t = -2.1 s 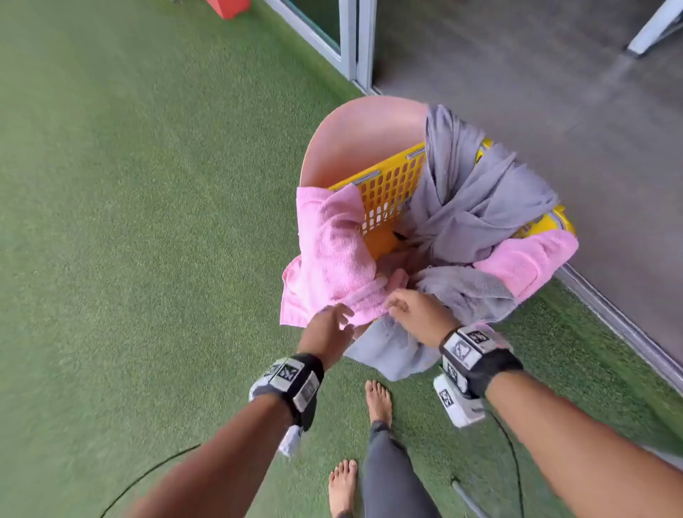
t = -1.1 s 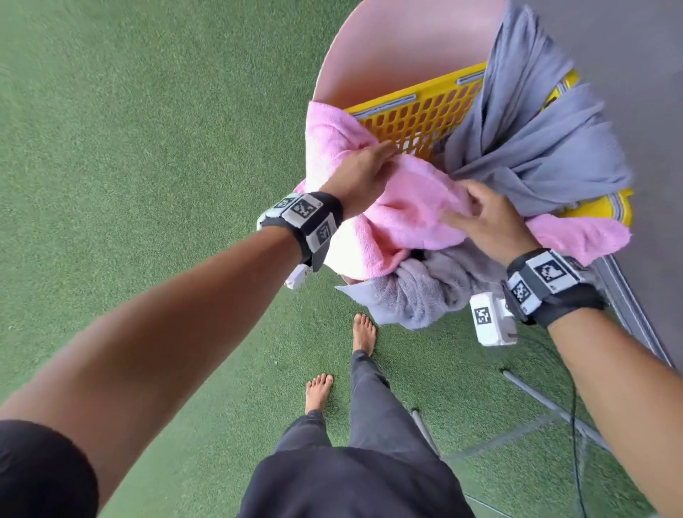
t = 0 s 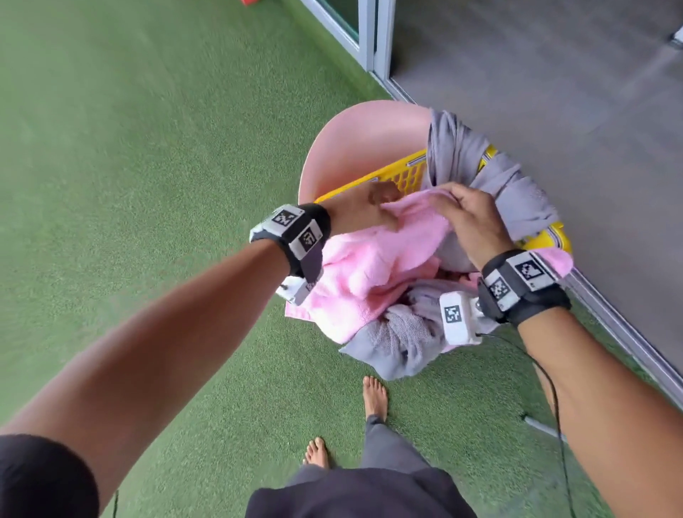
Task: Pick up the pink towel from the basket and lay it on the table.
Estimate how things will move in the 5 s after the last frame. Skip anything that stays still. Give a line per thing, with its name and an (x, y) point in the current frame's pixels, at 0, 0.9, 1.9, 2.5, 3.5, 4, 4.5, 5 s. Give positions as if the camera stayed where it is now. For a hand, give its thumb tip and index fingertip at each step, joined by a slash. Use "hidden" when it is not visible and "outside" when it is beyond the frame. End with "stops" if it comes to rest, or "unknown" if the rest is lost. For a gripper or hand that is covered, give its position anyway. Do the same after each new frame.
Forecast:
pink towel: (368, 265) (233, 316) outside outside outside outside outside outside
left hand: (400, 228)/(394, 213) (155, 213)/(165, 207) outside outside outside outside outside outside
right hand: (432, 197)/(423, 199) (187, 237)/(186, 233) outside outside outside outside outside outside

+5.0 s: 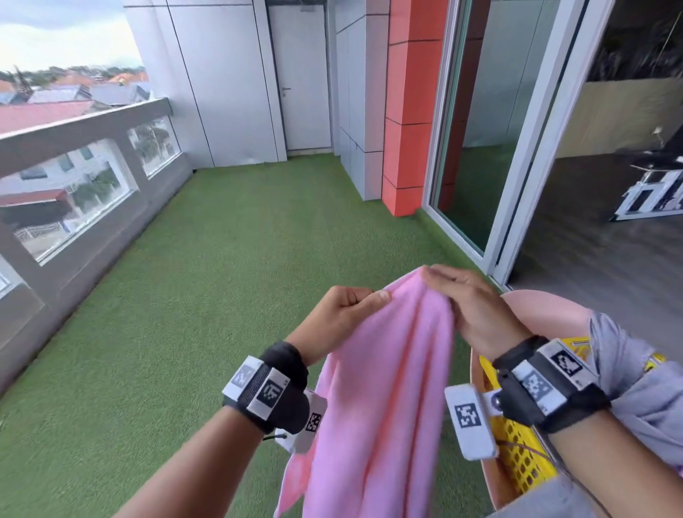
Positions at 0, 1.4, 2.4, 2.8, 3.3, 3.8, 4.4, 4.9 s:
pink towel: (382, 401) (381, 394) (392, 385) (365, 407) (392, 396) (390, 397) (446, 427) outside
left hand: (394, 294)/(365, 324) (402, 281)/(383, 304) (388, 278)/(395, 286) (398, 282)/(386, 309) (386, 310)/(380, 331) (390, 304)/(367, 330) (483, 316)/(452, 337) outside
right hand: (418, 274)/(406, 284) (391, 301)/(392, 321) (402, 299)/(406, 313) (411, 300)/(397, 296) (456, 252)/(445, 260) (428, 289)/(425, 300) (476, 338)/(489, 357) outside

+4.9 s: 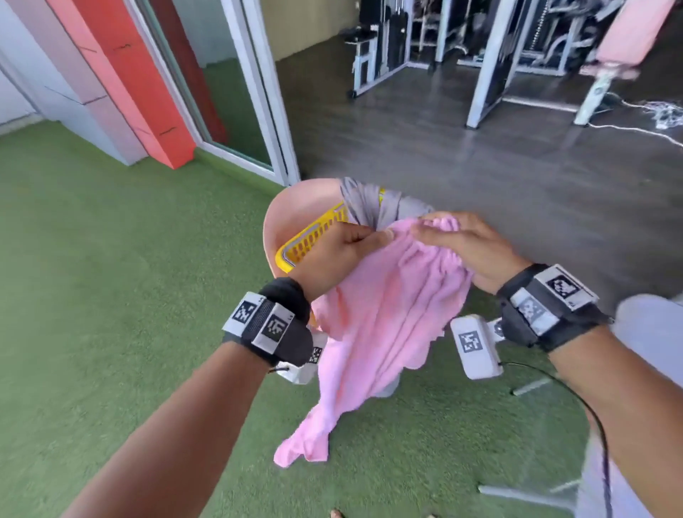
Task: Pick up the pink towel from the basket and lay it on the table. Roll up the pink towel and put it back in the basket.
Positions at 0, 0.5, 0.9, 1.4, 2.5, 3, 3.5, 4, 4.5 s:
pink towel: (384, 315) (513, 287) (496, 264) (593, 393) outside outside outside outside outside
left hand: (396, 234)/(359, 254) (535, 197)/(512, 212) (509, 198)/(505, 216) outside outside outside outside outside outside
right hand: (412, 231)/(414, 238) (596, 153)/(588, 155) (567, 129)/(561, 114) outside outside outside unknown

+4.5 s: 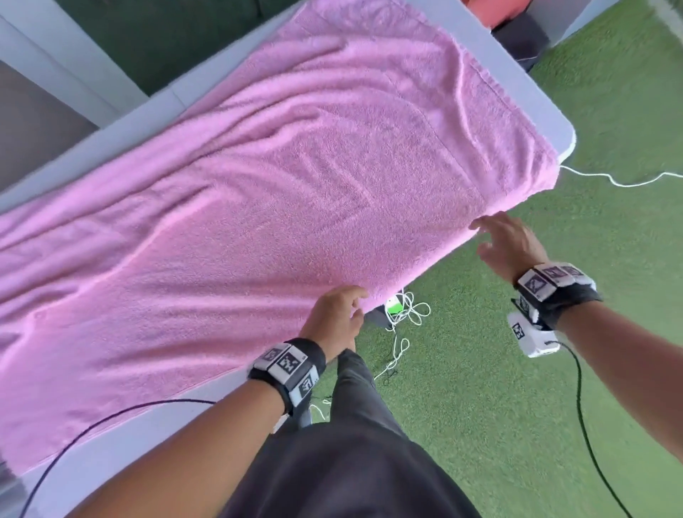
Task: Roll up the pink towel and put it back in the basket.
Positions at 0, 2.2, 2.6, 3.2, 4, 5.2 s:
pink towel: (256, 219) (219, 266) (219, 266) (203, 252) (180, 231) (206, 239)

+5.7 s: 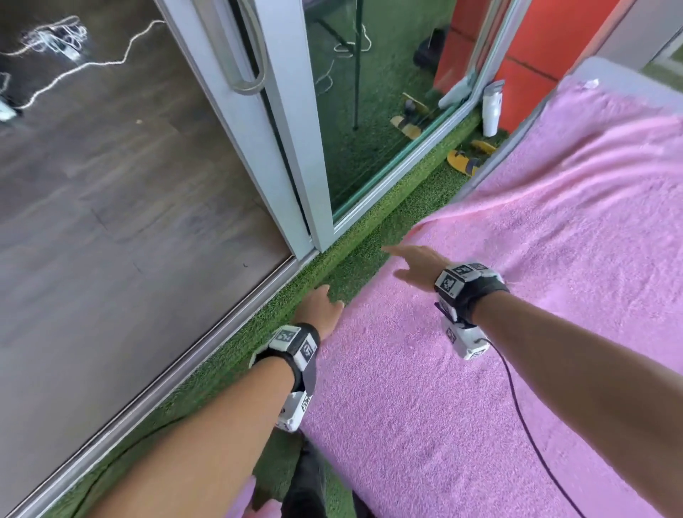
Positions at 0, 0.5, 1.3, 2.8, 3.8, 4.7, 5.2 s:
pink towel: (544, 310) (591, 322) (591, 322) (591, 322) (591, 322) (558, 261) (559, 253)

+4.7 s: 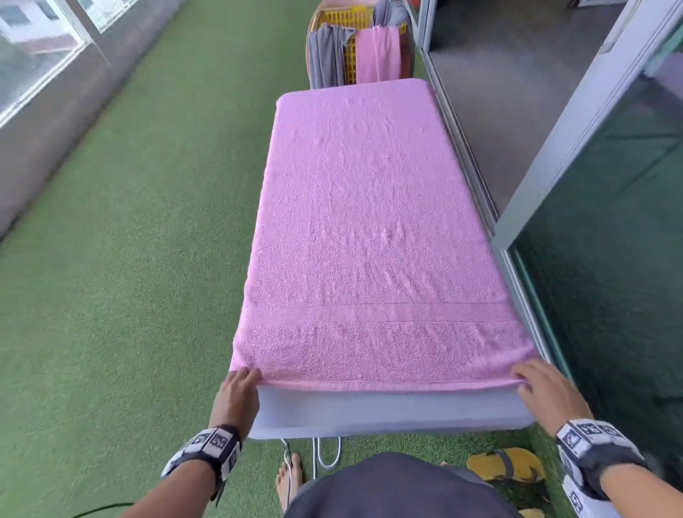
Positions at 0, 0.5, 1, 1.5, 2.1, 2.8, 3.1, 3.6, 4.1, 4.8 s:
pink towel: (368, 230) (371, 240) (371, 238) (371, 242) (370, 240) (370, 241) stops
left hand: (243, 397)/(258, 389) (249, 397)/(251, 396) (253, 412)/(261, 401) (255, 412)/(261, 398) (248, 394)/(256, 384) (257, 387)/(259, 390) (256, 414)/(265, 392) (248, 390)/(257, 376) (259, 378)/(265, 382) (259, 373)/(265, 374)
right hand: (525, 391)/(514, 386) (531, 395)/(522, 395) (529, 409)/(516, 392) (520, 404)/(512, 397) (521, 390)/(514, 385) (518, 386)/(513, 380) (512, 401)/(499, 382) (512, 389)/(504, 380) (504, 371)/(500, 373) (500, 367)/(494, 364)

